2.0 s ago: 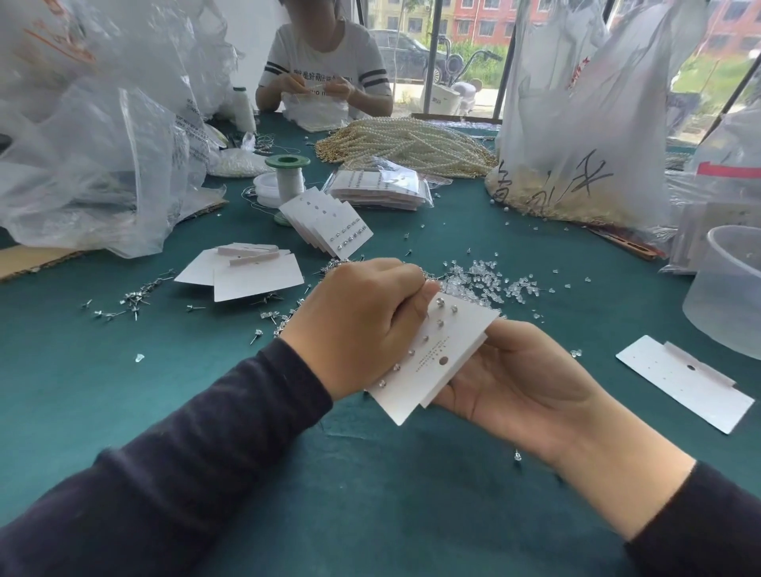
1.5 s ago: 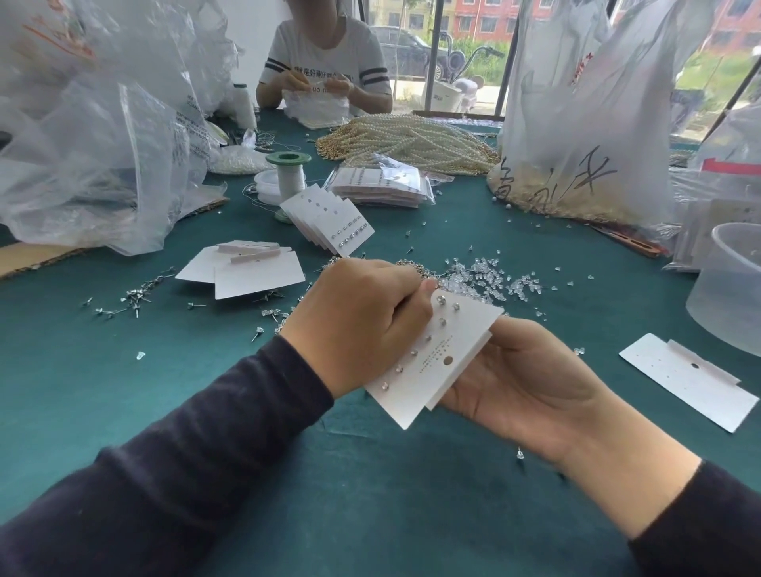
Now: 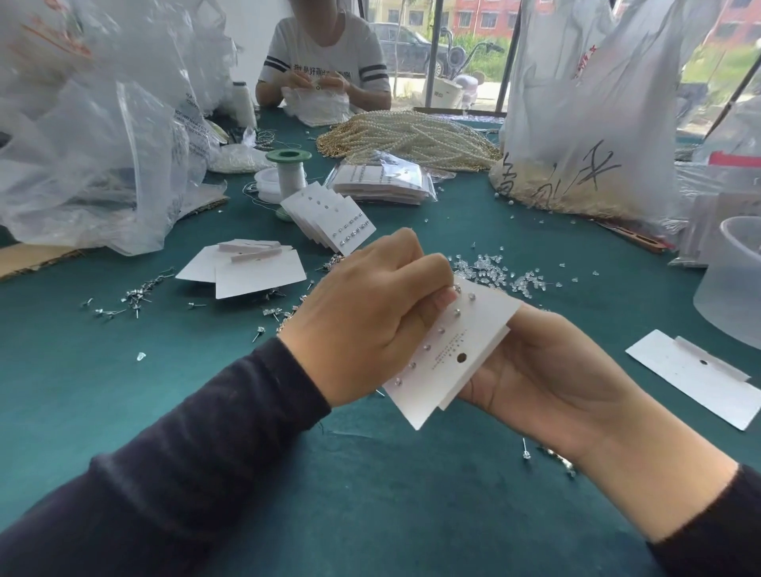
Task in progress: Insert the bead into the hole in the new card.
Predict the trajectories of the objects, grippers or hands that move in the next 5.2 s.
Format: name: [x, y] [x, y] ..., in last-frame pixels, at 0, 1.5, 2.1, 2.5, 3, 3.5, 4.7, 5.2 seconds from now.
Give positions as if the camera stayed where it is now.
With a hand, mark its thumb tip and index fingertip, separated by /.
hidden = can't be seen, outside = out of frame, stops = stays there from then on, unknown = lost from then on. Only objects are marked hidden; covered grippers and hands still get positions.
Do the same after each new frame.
white earring display card: [447, 350] [408, 324] [417, 340] [418, 342] [423, 344] [421, 350] [419, 357] [434, 326]
left hand: [452, 282]/[432, 294] [412, 294]/[428, 289] [427, 312]/[434, 314] [431, 312]/[434, 317] [440, 321]/[439, 322] [452, 328]/[449, 334] [446, 334]/[433, 343] [447, 243]/[444, 317]
right hand: [470, 308]/[411, 288] [517, 306]/[513, 319] [515, 305]/[508, 315] [504, 291]/[502, 297] [448, 309]/[445, 314] [444, 319]/[436, 321] [449, 330]/[442, 336] [468, 301]/[463, 306]

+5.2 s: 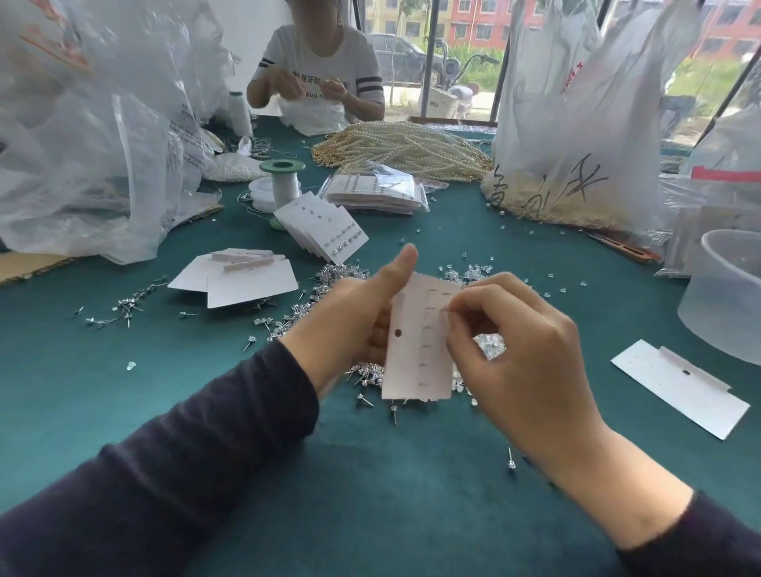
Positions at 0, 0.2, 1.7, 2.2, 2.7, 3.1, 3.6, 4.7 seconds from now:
white earring display card: [422, 337] [443, 318] [490, 321] [491, 324] [472, 337] [479, 310] [478, 305] [399, 256]
left hand: [434, 256]/[432, 327] [315, 285]/[316, 290] [441, 315]/[448, 312] [457, 319]/[460, 306] [445, 314]/[455, 305] [510, 412]/[478, 319] [482, 312]/[446, 344] [409, 275]/[412, 277]
right hand: [455, 313]/[451, 317] [471, 301]/[468, 302] [476, 324]/[449, 307] [470, 324]/[440, 300] [453, 324]/[426, 301] [470, 311]/[451, 301] [457, 327]/[454, 308] [480, 346]/[478, 350]

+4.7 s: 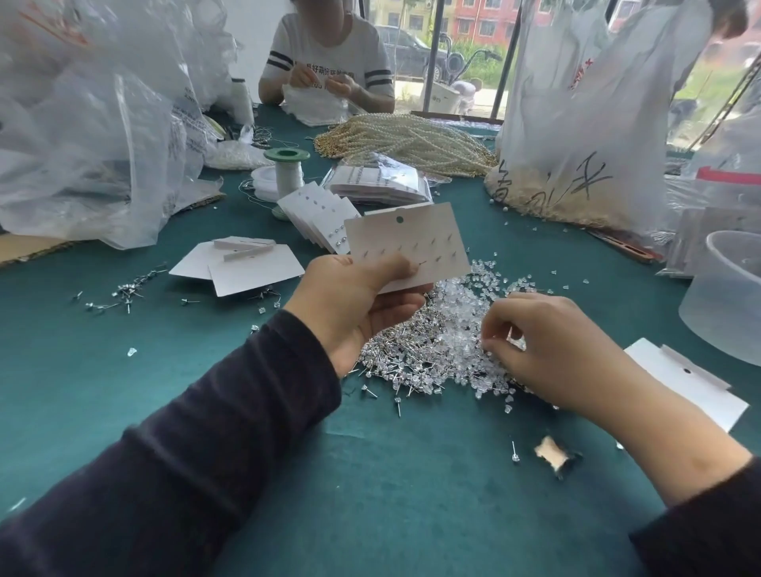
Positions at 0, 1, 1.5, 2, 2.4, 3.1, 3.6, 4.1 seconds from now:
white earring display card: [407, 247] [431, 287] [431, 289] [432, 291] [432, 296] [470, 259] [478, 273] [475, 273]
left hand: [417, 267]/[419, 269] [445, 307]/[450, 312] [443, 310]/[451, 317] [440, 309]/[447, 318] [440, 317]/[445, 321] [288, 287]/[279, 282] [282, 280]/[285, 279] [463, 302]/[470, 294]
right hand: [483, 340]/[482, 344] [451, 302]/[452, 298] [450, 309]/[449, 307] [456, 311]/[452, 312] [453, 316]/[449, 321] [484, 287]/[480, 289] [489, 282]/[481, 286] [491, 286]/[442, 268]

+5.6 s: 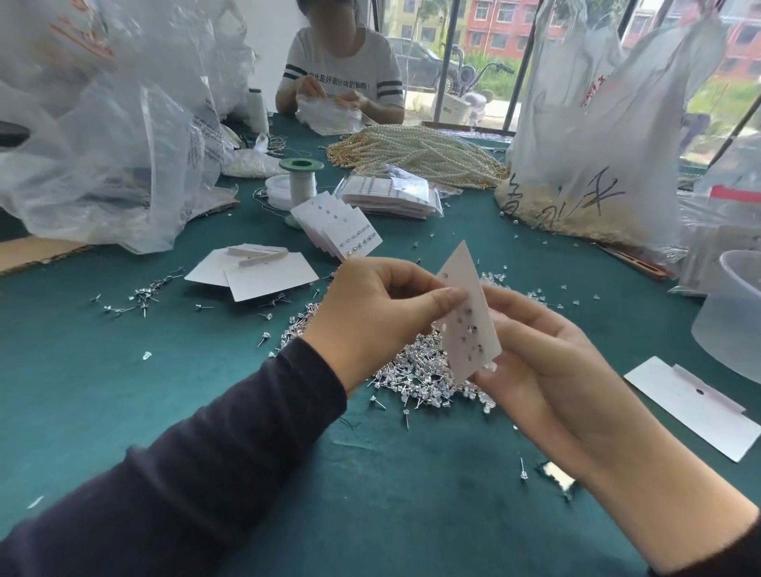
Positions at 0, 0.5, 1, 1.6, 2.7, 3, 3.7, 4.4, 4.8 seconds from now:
white earring display card: [467, 313] [466, 308] [437, 303] [442, 317] [465, 342] [467, 343] [463, 353] [506, 302] [493, 317]
left hand: [466, 296]/[460, 305] [469, 300]/[470, 324] [423, 286]/[424, 310] [423, 297]/[423, 321] [457, 304]/[424, 351] [457, 303]/[427, 350] [456, 305]/[422, 356] [283, 302]/[277, 299] [259, 302]/[261, 294]
right hand: [469, 325]/[451, 291] [457, 323]/[462, 277] [494, 362]/[491, 360] [511, 326]/[509, 327] [455, 329]/[452, 327] [466, 329]/[461, 328] [461, 338]/[458, 344] [507, 292]/[506, 294] [495, 300]/[496, 303]

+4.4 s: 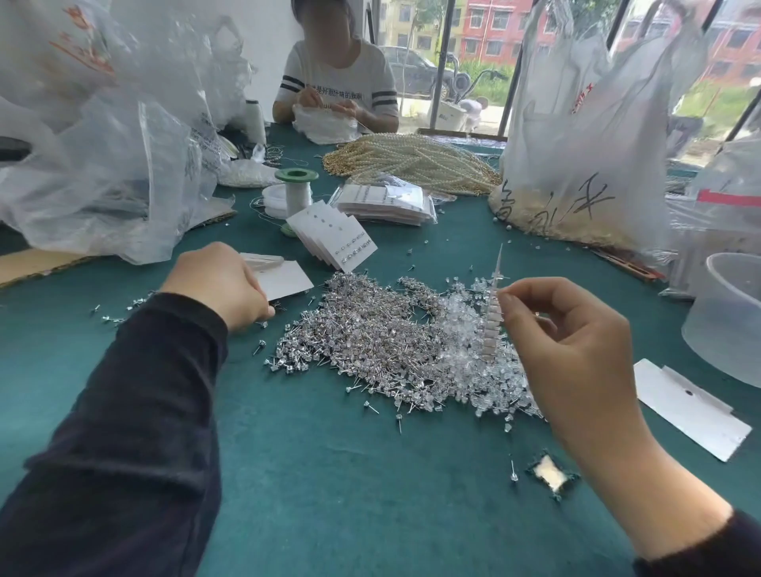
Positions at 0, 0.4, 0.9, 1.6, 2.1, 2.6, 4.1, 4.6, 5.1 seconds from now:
white earring display card: [493, 307] [481, 322] [468, 335] [486, 335] [483, 340] [471, 336] [434, 314] [436, 326] [437, 333]
left hand: [278, 310]/[272, 307] [255, 310]/[257, 302] [282, 302]/[282, 312] [451, 291]/[454, 282] [445, 283]/[444, 286] [467, 284]/[460, 303] [411, 295]/[419, 304] [413, 304]/[419, 313] [415, 307]/[420, 321]
right hand: [494, 298]/[493, 299] [484, 305]/[483, 309] [469, 320]/[468, 320] [497, 331]/[433, 290] [489, 328]/[430, 287] [458, 320]/[442, 305] [485, 353]/[477, 356] [489, 355]/[481, 357] [498, 346]/[493, 350]

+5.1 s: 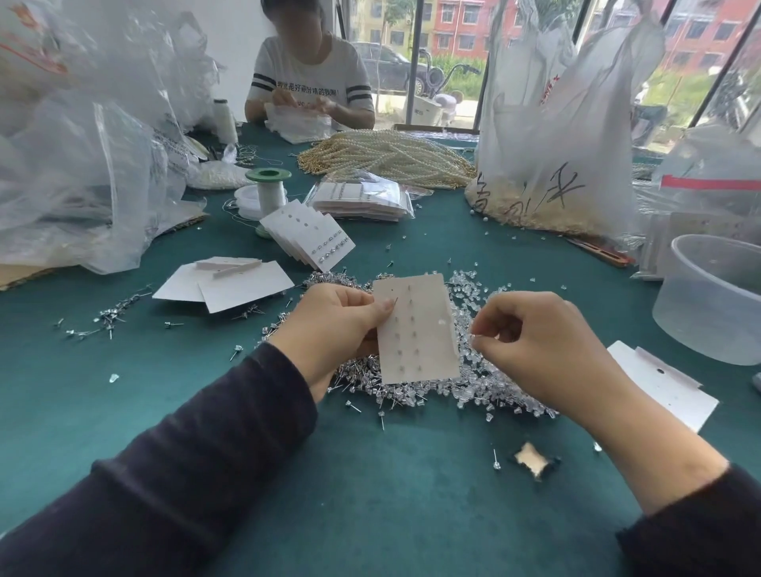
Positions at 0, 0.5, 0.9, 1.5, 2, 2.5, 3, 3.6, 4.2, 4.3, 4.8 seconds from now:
white earring display card: [416, 328] [423, 341] [437, 347] [433, 357] [424, 359] [430, 363] [426, 365] [429, 379] [429, 375] [428, 370] [494, 321]
left hand: [393, 303]/[398, 317] [410, 309]/[405, 333] [429, 313]/[420, 338] [429, 320]/[424, 345] [424, 319]/[417, 347] [423, 311]/[425, 339] [418, 314]/[413, 343] [420, 319]/[409, 358] [417, 308]/[404, 350] [423, 293]/[406, 338] [269, 314]/[262, 296]
right hand: [477, 337]/[472, 342] [454, 315]/[452, 314] [426, 325]/[431, 324] [420, 333]/[428, 336] [415, 338]/[430, 347] [417, 332]/[423, 336] [426, 327]/[425, 332] [421, 343]/[418, 345] [425, 335]/[419, 339] [427, 327]/[420, 327] [512, 305]/[461, 269]

